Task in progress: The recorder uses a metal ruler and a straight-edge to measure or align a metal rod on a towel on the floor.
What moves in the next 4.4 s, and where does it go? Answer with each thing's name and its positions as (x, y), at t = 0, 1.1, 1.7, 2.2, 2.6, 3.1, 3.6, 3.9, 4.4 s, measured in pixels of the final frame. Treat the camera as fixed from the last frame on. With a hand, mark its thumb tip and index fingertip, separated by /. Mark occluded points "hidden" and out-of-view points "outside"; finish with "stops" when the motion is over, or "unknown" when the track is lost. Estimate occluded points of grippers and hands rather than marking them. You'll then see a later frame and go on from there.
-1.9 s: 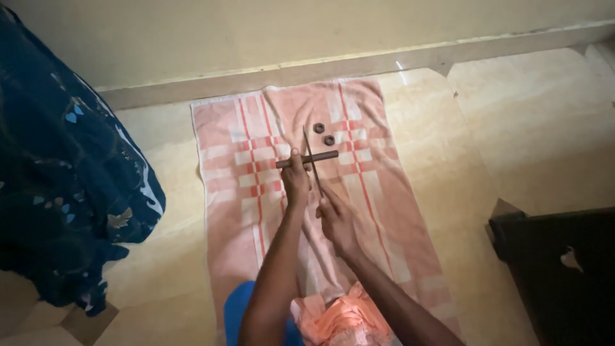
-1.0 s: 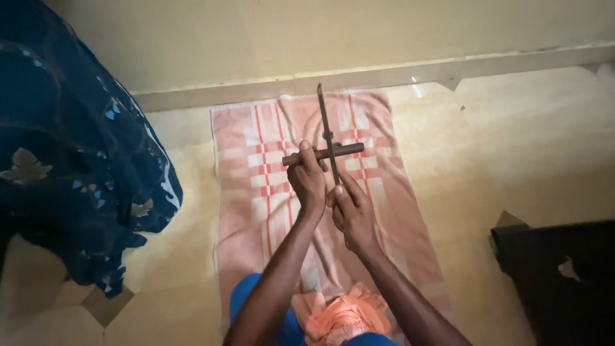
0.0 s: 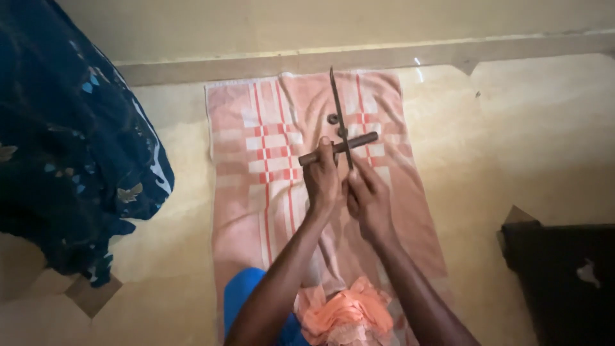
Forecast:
dark metal rod: (338, 148) (345, 128) (356, 131) (355, 117) (355, 129) (333, 106) (338, 114) (331, 105) (363, 120)
long flat ruler-like metal blade: (345, 141) (367, 135) (367, 134) (371, 129) (408, 113) (354, 114) (350, 123) (350, 132) (382, 126)
small metal wrench: hidden (333, 169) (317, 174) (320, 167) (320, 167) (320, 167) (320, 167) hidden hidden
left hand: (322, 138)/(332, 162) (343, 133)/(348, 129) (321, 136)/(323, 136) (346, 129)/(350, 119) (331, 126)/(346, 125) (311, 109)/(315, 102) (315, 115)/(317, 106) (306, 111)/(308, 99) (335, 129)/(338, 116)
right hand: (353, 177)/(350, 158) (366, 142)/(353, 153) (360, 148)/(346, 157) (355, 153)/(351, 149) (391, 125)/(378, 128) (359, 138)/(360, 117) (352, 152)/(352, 126) (355, 155)/(352, 130) (388, 159)/(385, 119)

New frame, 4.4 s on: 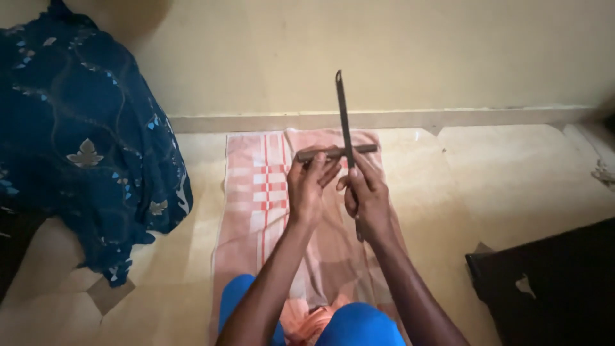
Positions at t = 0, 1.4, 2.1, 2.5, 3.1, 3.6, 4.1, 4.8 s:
dark metal rod: (337, 152) (329, 160) (334, 161) (336, 158) (328, 160) (325, 165) (333, 176) (331, 181)
long flat ruler-like metal blade: (350, 156) (339, 170) (345, 163) (349, 166) (341, 172) (340, 181) (345, 171) (342, 195)
left hand: (320, 156)/(322, 150) (311, 161)/(314, 158) (318, 163)/(320, 160) (317, 159)/(319, 159) (312, 162)/(315, 162) (308, 163)/(311, 159) (321, 176)/(323, 175) (316, 179)/(317, 181)
right hand: (354, 175)/(352, 153) (342, 187)/(341, 169) (351, 182)/(349, 163) (353, 185)/(351, 166) (348, 187)/(345, 170) (343, 197)/(342, 178) (352, 184)/(349, 168) (344, 212)/(347, 179)

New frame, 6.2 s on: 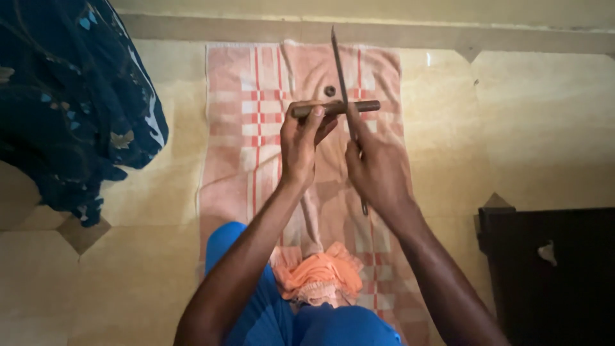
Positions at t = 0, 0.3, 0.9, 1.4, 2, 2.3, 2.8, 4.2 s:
dark metal rod: (335, 109) (326, 106) (315, 95) (321, 99) (325, 95) (333, 101) (333, 102) (333, 79)
long flat ruler-like metal blade: (349, 120) (344, 130) (335, 132) (341, 130) (342, 123) (342, 111) (343, 107) (342, 88)
left hand: (314, 108)/(316, 106) (306, 108)/(308, 106) (297, 95)/(298, 96) (296, 95)/(300, 96) (301, 97)/(303, 88) (310, 102)/(312, 93) (313, 101)/(314, 96) (305, 77)/(306, 81)
right hand: (353, 146)/(350, 99) (349, 153)/(346, 112) (341, 148)/(341, 107) (341, 150)/(340, 111) (344, 150)/(350, 105) (343, 139)/(347, 94) (343, 130)/(350, 91) (338, 126)/(347, 85)

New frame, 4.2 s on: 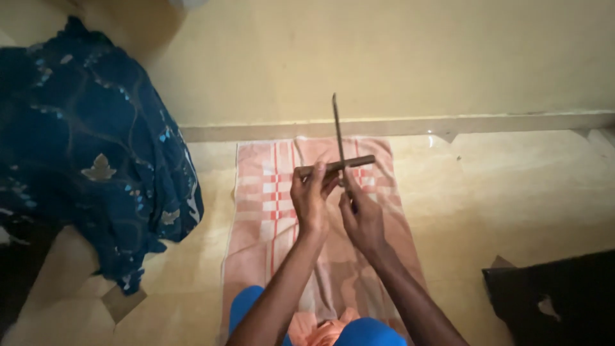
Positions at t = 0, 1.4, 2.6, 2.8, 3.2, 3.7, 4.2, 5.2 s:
dark metal rod: (335, 165) (323, 156) (325, 154) (337, 165) (340, 149) (353, 137) (346, 134) (349, 144)
long flat ruler-like metal blade: (343, 171) (351, 172) (331, 174) (340, 155) (343, 154) (357, 148) (349, 156) (351, 146)
left hand: (315, 165)/(316, 167) (304, 157)/(304, 161) (308, 152)/(312, 158) (318, 158)/(321, 164) (320, 143)/(324, 150) (335, 127)/(338, 135) (320, 124)/(328, 130) (324, 134)/(334, 142)
right hand: (342, 199)/(346, 169) (348, 209)/(359, 182) (335, 196)/(338, 171) (338, 184)/(346, 159) (343, 183)/(347, 155) (356, 179)/(368, 145) (353, 187)/(358, 152) (352, 184)/(361, 148)

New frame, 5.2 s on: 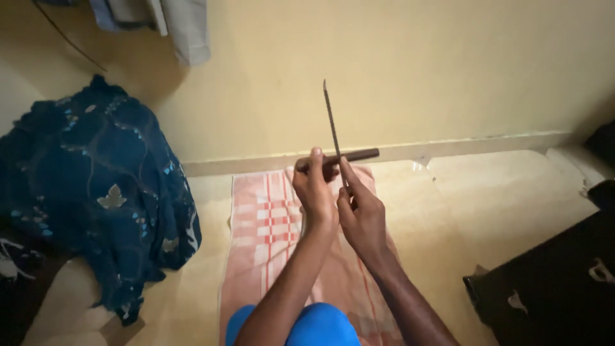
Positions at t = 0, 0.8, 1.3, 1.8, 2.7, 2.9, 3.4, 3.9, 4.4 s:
dark metal rod: (338, 160) (337, 165) (333, 157) (339, 153) (337, 156) (347, 170) (333, 165) (340, 168) (336, 169)
long flat ruler-like metal blade: (339, 159) (340, 169) (341, 186) (347, 174) (349, 176) (354, 163) (347, 184) (375, 161) (346, 185)
left hand: (316, 152)/(325, 159) (315, 156)/(323, 166) (311, 151)/(319, 159) (317, 156)/(320, 153) (326, 165)/(320, 154) (336, 177)/(332, 168) (325, 174)/(321, 165) stops
right hand: (344, 192)/(348, 160) (345, 204)/(349, 171) (346, 212)/(348, 182) (351, 206)/(355, 176) (354, 202)/(358, 170) (358, 189)/(362, 157) (351, 201)/(353, 169) (371, 177)/(384, 144) (349, 207)/(352, 169)

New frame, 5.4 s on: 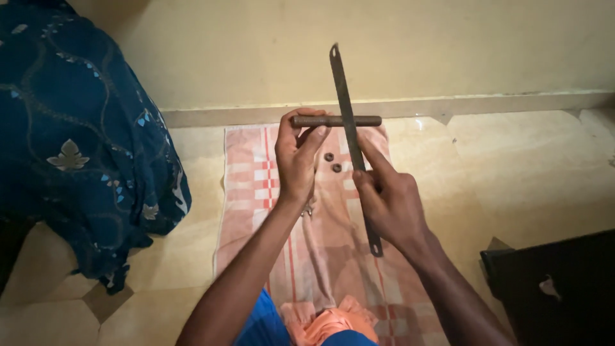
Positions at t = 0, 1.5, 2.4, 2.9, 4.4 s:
dark metal rod: (336, 121) (337, 122) (326, 124) (342, 135) (340, 136)
long flat ruler-like metal blade: (355, 150) (343, 147) (339, 160) (347, 137) (342, 131)
left hand: (323, 128)/(314, 112) (324, 130)/(313, 112) (318, 132)/(307, 118) (327, 139)/(315, 122) (328, 143)/(319, 127)
right hand: (361, 177)/(363, 135) (347, 173)/(350, 129) (345, 174)/(342, 137) (348, 156)/(350, 116) (344, 158)/(350, 119)

